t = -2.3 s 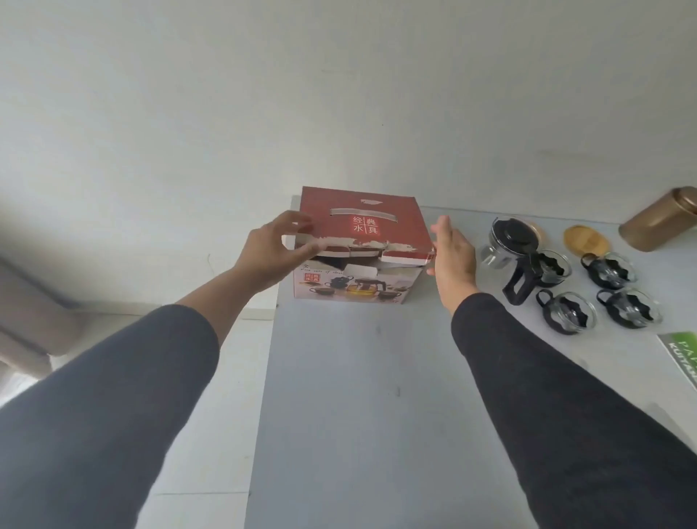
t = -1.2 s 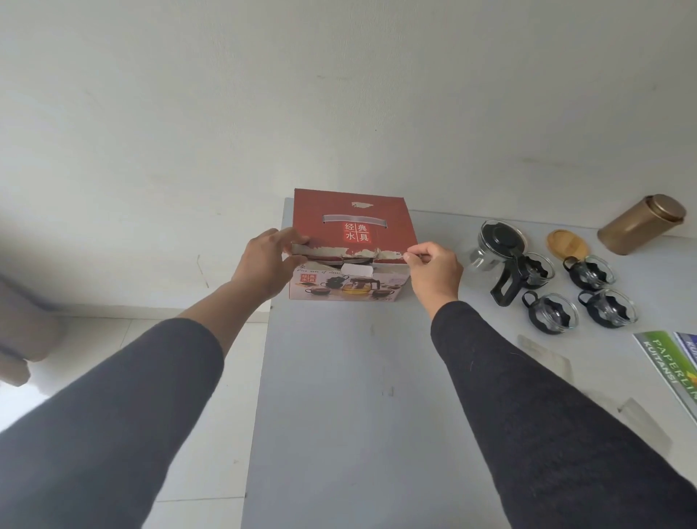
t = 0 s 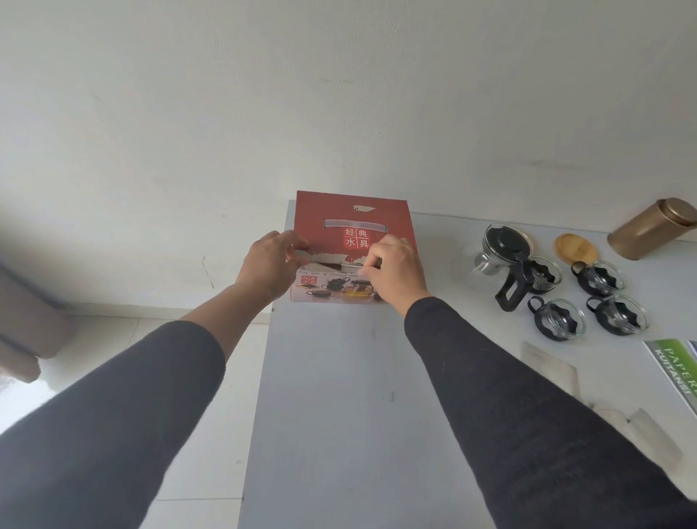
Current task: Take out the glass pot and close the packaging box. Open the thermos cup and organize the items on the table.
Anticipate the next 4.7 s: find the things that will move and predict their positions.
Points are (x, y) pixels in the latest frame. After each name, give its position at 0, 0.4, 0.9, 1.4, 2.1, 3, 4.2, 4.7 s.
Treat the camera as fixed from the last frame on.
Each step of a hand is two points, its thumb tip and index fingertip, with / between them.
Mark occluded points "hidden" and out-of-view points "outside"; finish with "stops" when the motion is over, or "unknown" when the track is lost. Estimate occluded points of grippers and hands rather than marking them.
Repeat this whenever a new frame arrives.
red cardboard packaging box: (351, 244) (351, 243) (354, 212) (354, 206) (365, 212) stops
round bronze thermos lid: (678, 210) (678, 210) (678, 210) (678, 210) (678, 210) outside (625, 212) (642, 203)
left hand: (303, 256)/(306, 245) (333, 267)/(325, 221) (333, 226)/(333, 186) (340, 220)/(333, 179) (525, 208)/(507, 142) outside/(693, 203) (679, 238)/(647, 216) (680, 239)/(647, 214)
right hand: (362, 268)/(370, 273) (358, 263)/(365, 229) (367, 220)/(368, 198) (365, 215)/(372, 188) (598, 187)/(605, 175) outside (666, 211)/(671, 193) (681, 199)/(673, 193)

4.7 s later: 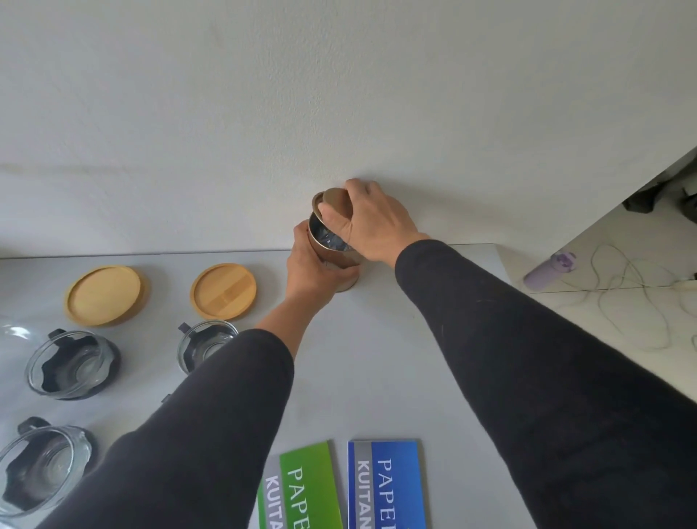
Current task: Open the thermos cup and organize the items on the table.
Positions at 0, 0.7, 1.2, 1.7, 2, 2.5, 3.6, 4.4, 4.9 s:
round bronze thermos lid: (334, 204) (335, 320) (331, 323) (337, 332) stops
glass cup with black handle: (208, 345) (208, 345) (208, 345) (208, 345) (208, 345) (208, 345) (271, 381) (296, 434) (296, 434)
round bamboo coaster: (223, 290) (223, 290) (223, 290) (223, 290) (223, 290) (223, 290) (223, 290) (223, 290) (212, 306)
left hand: (363, 265)/(322, 225) (286, 319)/(298, 294) (288, 319)/(296, 294) (247, 317)/(249, 287) (119, 445)/(105, 402) (197, 504)/(117, 495) (203, 526)/(104, 506) (207, 520)/(104, 504) (205, 525)/(109, 502)
right hand: (323, 203)/(346, 188) (319, 334)/(352, 301) (311, 348)/(342, 310) (314, 353)/(336, 309) (263, 396)/(299, 344) (191, 376)/(231, 317) (244, 415)/(275, 348) (247, 382)/(258, 326) (205, 333)/(223, 285)

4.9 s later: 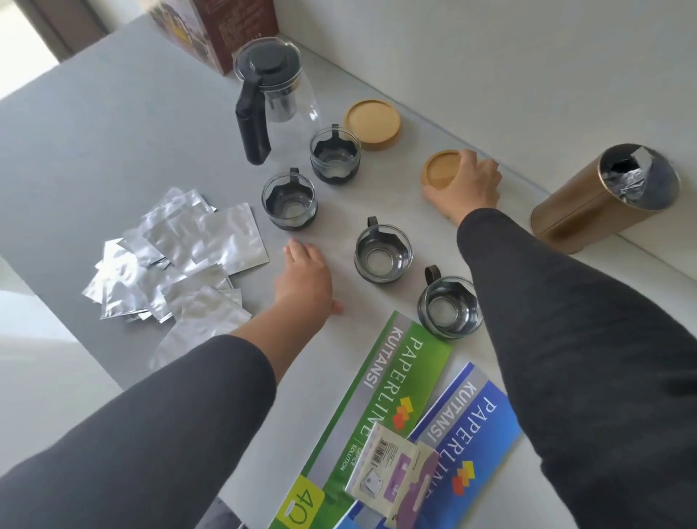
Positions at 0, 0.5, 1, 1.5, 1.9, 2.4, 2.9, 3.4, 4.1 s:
glass cup with black handle: (450, 305) (450, 305) (450, 305) (450, 305) (445, 298) (466, 180) (454, 160) (458, 167) (458, 167)
round bamboo coaster: (442, 170) (430, 187) (409, 220) (400, 227) stops
right hand: (424, 186)/(461, 160) (420, 215)/(441, 152) (408, 250)/(411, 185) (423, 268)/(479, 227) (400, 304)/(468, 259) (424, 188)/(486, 139) (419, 169)/(470, 121) (369, 229)/(410, 196) (345, 262)/(395, 215)

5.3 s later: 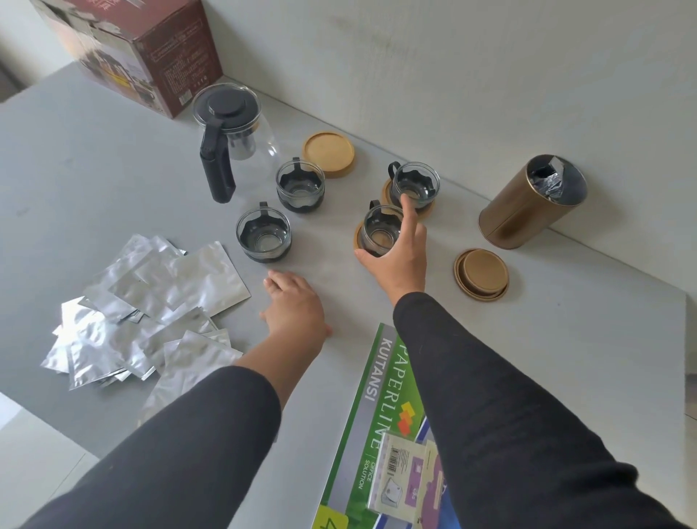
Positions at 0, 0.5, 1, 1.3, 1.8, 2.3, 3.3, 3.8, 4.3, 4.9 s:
glass cup with black handle: (301, 185) (301, 185) (301, 185) (301, 185) (301, 172) (309, 232) (304, 305) stops
round bamboo coaster: (328, 152) (328, 152) (328, 152) (328, 152) (328, 152) (328, 152) (321, 148) (323, 146) (295, 188) (263, 188)
left hand: (326, 328)/(282, 268) (329, 328)/(282, 266) (247, 278)/(215, 267) (234, 265)/(209, 224) (235, 271)/(214, 221) (233, 274)/(213, 224) (232, 272)/(210, 220) (232, 270)/(214, 205) (229, 266)/(213, 204) (224, 270)/(209, 221)
right hand: (356, 250)/(403, 195) (350, 252)/(398, 189) (313, 180)/(363, 131) (266, 184)/(315, 138) (267, 178)/(314, 143) (267, 237)/(326, 203) (303, 161)/(337, 138) (299, 153)/(337, 128) (268, 194)/(329, 167) (274, 213)/(323, 205)

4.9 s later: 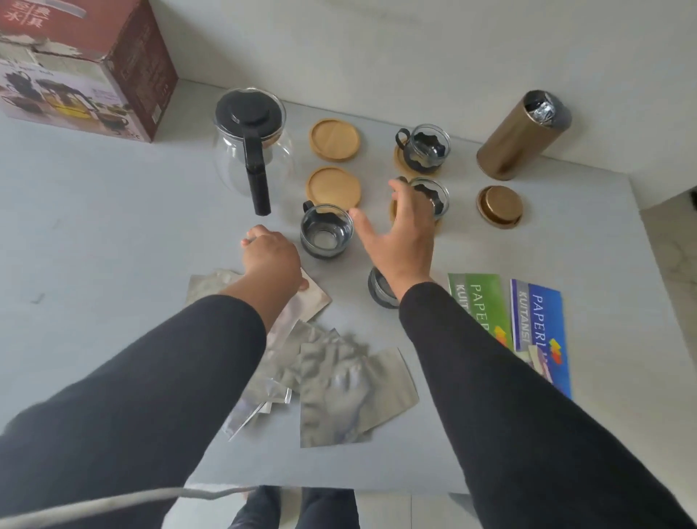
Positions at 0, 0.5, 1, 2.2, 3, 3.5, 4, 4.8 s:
glass cup with black handle: (381, 287) (395, 263) (351, 119) (339, 127) stops
glass cup with black handle: (326, 230) (326, 230) (326, 230) (328, 229) (338, 178) stops
left hand: (304, 279)/(264, 239) (311, 280)/(270, 245) (308, 278)/(263, 229) (304, 281)/(261, 236) (307, 279)/(261, 237) (307, 280)/(261, 234) (308, 280)/(267, 237) (205, 390)/(169, 292)
right hand: (356, 208)/(391, 187) (365, 270)/(412, 231) (326, 133)/(359, 87) (303, 239)/(348, 191) (319, 196)/(344, 136) (318, 197)/(339, 137) (326, 184)/(355, 126) (324, 379)/(403, 327)

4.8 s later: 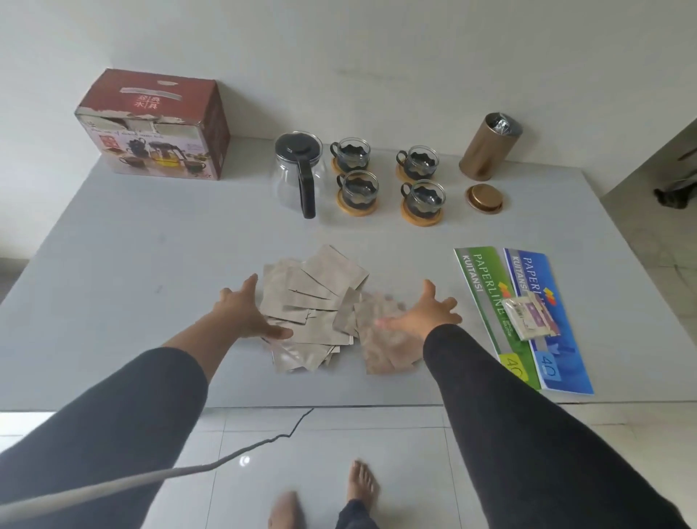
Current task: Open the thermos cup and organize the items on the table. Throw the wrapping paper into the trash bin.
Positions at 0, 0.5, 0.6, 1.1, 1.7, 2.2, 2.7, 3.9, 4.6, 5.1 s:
bunch of silver foil wrappers: (332, 313) (334, 307) (334, 306) (331, 305) (335, 307) (323, 313) (326, 313) (312, 314) (344, 292) (575, 326)
left hand: (291, 335)/(252, 273) (326, 358)/(313, 278) (332, 350)/(316, 281) (332, 327)/(308, 282) (331, 328)/(305, 279) (327, 319)/(273, 275) (324, 303)/(316, 285) (296, 313)/(297, 304) (337, 282)/(332, 270) (586, 322)/(582, 299)
right hand: (375, 322)/(426, 283) (352, 336)/(383, 284) (343, 335)/(372, 281) (334, 334)/(348, 285) (321, 272)/(334, 244) (333, 344)/(326, 280) (331, 371)/(321, 291) (316, 324)/(337, 305) (350, 297)/(379, 278) (595, 338)/(623, 322)

